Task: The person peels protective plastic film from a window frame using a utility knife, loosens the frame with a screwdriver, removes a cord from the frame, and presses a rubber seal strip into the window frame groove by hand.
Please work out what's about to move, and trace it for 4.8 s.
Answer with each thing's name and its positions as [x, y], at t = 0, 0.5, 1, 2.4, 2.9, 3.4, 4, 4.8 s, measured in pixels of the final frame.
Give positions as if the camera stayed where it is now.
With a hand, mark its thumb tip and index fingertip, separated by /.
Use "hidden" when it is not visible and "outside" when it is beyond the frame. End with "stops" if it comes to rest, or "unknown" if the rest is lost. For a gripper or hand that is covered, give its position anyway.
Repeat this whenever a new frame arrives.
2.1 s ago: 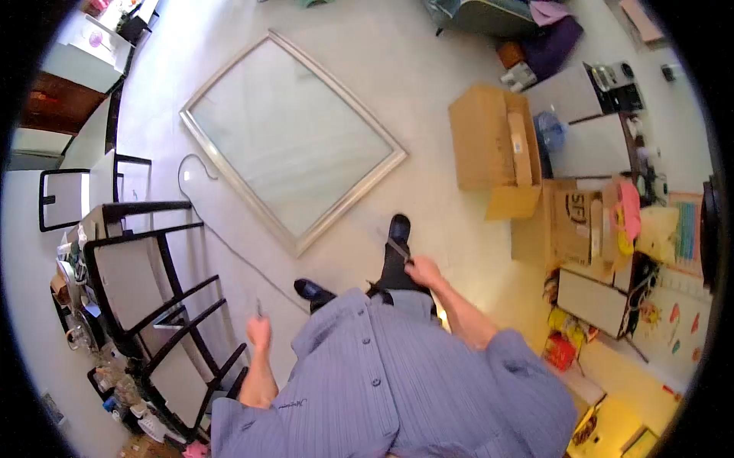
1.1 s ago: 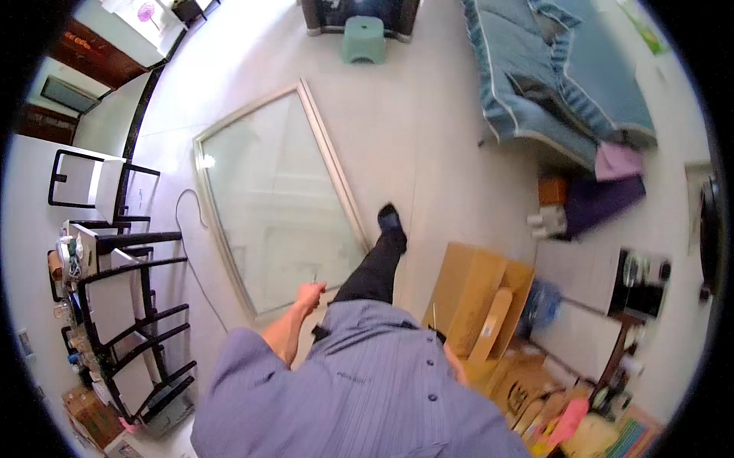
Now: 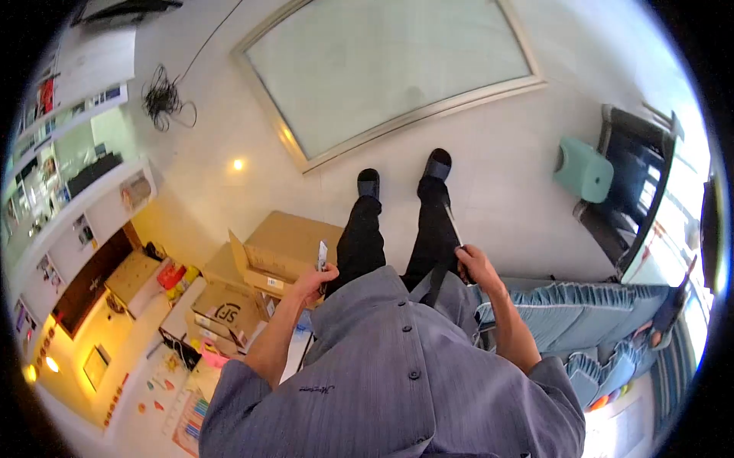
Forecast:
black-handled screwdriver: [458, 235] [402, 215] [354, 181] [355, 163] [355, 162] [343, 158] [347, 156] [335, 156]
silver utility knife: [322, 256] [300, 243] [312, 194] [318, 195] stops
left hand: [338, 272]/[335, 272] [298, 247]/[302, 254] [313, 195]/[315, 200] [318, 162]/[327, 164] [316, 165]/[323, 166] [341, 157]/[349, 156] [341, 152]/[345, 149] [337, 154]/[338, 150]
right hand: [458, 253]/[454, 257] [405, 231]/[407, 225] [361, 186]/[360, 180] [365, 161]/[363, 159] [364, 161]/[361, 158] [352, 156]/[349, 155] [349, 159]/[345, 158] [332, 162]/[334, 158]

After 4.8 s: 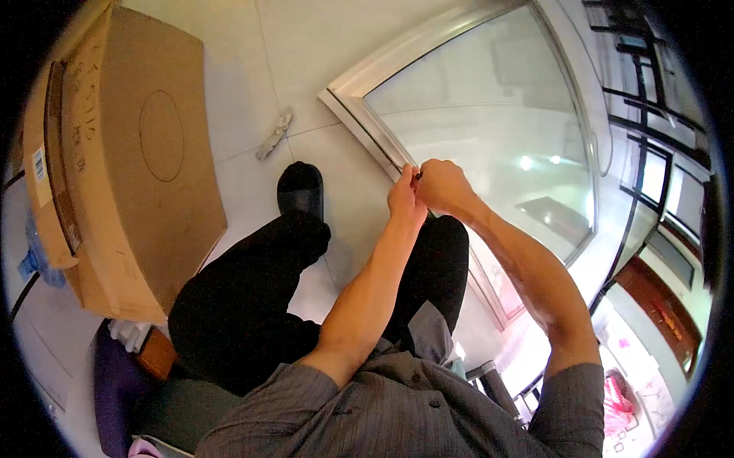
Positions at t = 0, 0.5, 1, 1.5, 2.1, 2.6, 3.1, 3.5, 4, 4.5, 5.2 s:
black-handled screwdriver: [417, 176] [412, 185] [417, 179] [416, 178] hidden hidden [416, 178] [419, 184] [424, 190] hidden hidden
right hand: [422, 188]/[430, 187] [421, 201]/[422, 186] [420, 189]/[425, 187] [410, 190]/[417, 188] [415, 198]/[416, 193] [415, 205]/[417, 189] [412, 188]/[420, 186] [416, 192]/[423, 203] [423, 194]/[422, 196] [410, 191]/[418, 192] [414, 205]/[414, 189]

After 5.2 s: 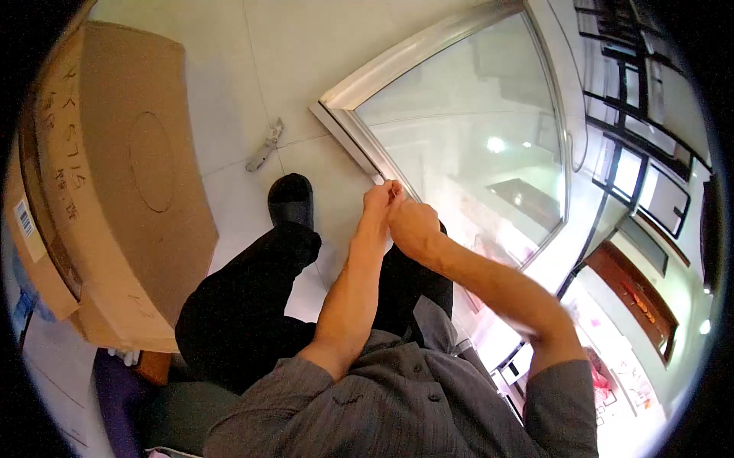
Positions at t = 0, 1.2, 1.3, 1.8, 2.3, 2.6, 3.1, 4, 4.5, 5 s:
black-handled screwdriver: hidden [410, 199] [407, 201] [412, 198] [409, 194] [408, 202] [415, 205] [418, 210] [427, 212] [432, 224]
left hand: [391, 178]/[397, 185] [388, 174]/[394, 179] [386, 175]/[393, 179] [388, 172]/[394, 177] [387, 172]/[392, 180] [370, 182]/[376, 192] [368, 183]/[368, 183] [384, 175]/[383, 172] [389, 176]/[385, 175] [365, 195]/[362, 187]
right hand: [405, 219]/[404, 203] [405, 209]/[406, 205] [408, 209]/[412, 208] [418, 201]/[420, 199] [415, 202]/[416, 194] [415, 206]/[415, 196] [414, 193]/[426, 181] [419, 207]/[426, 194] [436, 212]/[433, 204] [431, 242]/[425, 232]

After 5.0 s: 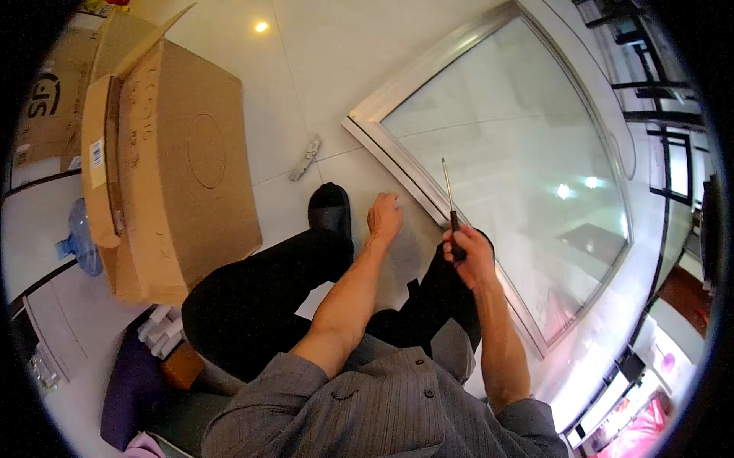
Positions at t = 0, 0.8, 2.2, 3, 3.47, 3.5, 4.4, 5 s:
black-handled screwdriver: [452, 211] [364, 233] stops
silver utility knife: [305, 159] [300, 147] [376, 139] [375, 136] [369, 131] stops
left hand: [396, 203]/[394, 196] [305, 161]/[295, 151] [374, 151]/[373, 156] [376, 151]/[373, 155] [375, 152]/[373, 156] [375, 152]/[372, 156] [375, 154]/[373, 157] [343, 118]/[344, 114]
right hand: [455, 232]/[449, 225] [390, 236]/[398, 222] [388, 158]/[386, 145] [386, 158]/[385, 142] [379, 144]/[378, 131] [380, 145]/[378, 132] [375, 148]/[374, 134] [380, 152]/[376, 134]

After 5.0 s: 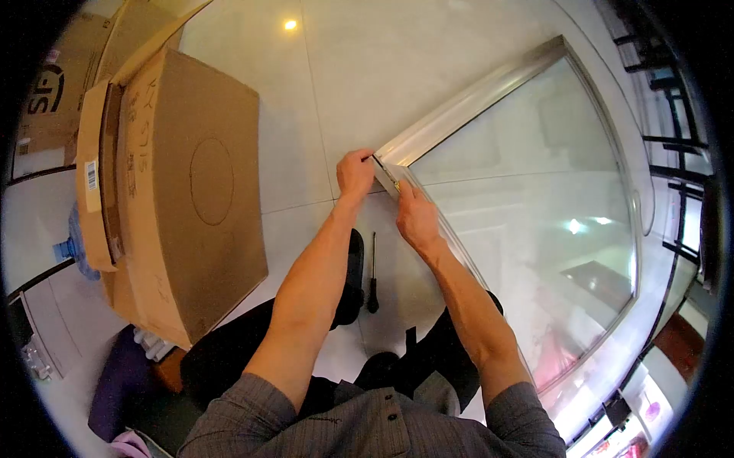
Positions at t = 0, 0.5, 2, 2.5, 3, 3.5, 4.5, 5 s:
silver utility knife: [391, 177] [394, 177] [395, 174] [393, 173] [389, 171] [390, 171] [396, 176] [447, 217]
left hand: [368, 157]/[369, 152] [370, 151]/[369, 151] [383, 166]/[374, 174] [382, 164]/[375, 173] [370, 157]/[367, 152] [372, 157]/[370, 151] stops
right hand: [405, 203]/[403, 184] [406, 205]/[405, 183] [400, 193]/[399, 177] [400, 192]/[398, 176] [400, 192]/[398, 177] [404, 193]/[402, 177] [404, 189]/[407, 181] [452, 236]/[457, 222]

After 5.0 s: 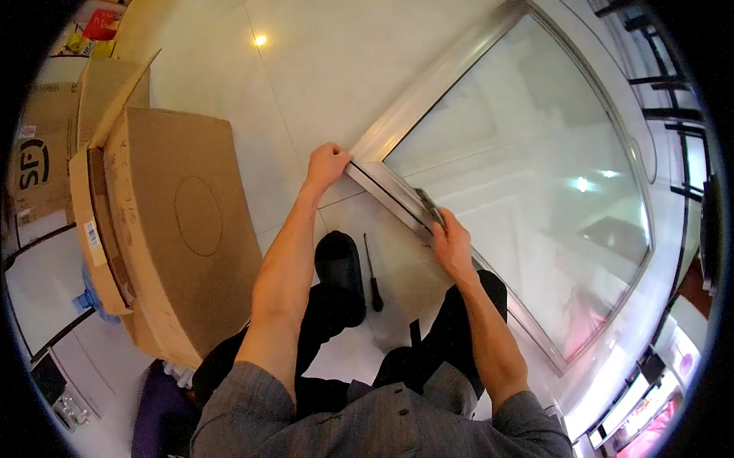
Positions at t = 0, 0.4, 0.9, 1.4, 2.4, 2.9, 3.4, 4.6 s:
silver utility knife: [429, 206] [452, 230] [504, 256] [533, 355] [496, 386] [526, 394] [557, 381] [561, 374]
left hand: [347, 156]/[341, 158] [339, 145]/[339, 149] [403, 195]/[400, 192] [479, 233]/[476, 228] [584, 346]/[586, 340] [546, 352]/[545, 347] [548, 357]/[550, 349] [551, 361]/[553, 356]
right hand: [436, 224]/[440, 208] [454, 244]/[457, 234] [499, 273]/[496, 265] [527, 356]/[524, 353] [500, 386]/[496, 384] [525, 395]/[522, 393] [556, 382]/[553, 377] [562, 375]/[561, 369]

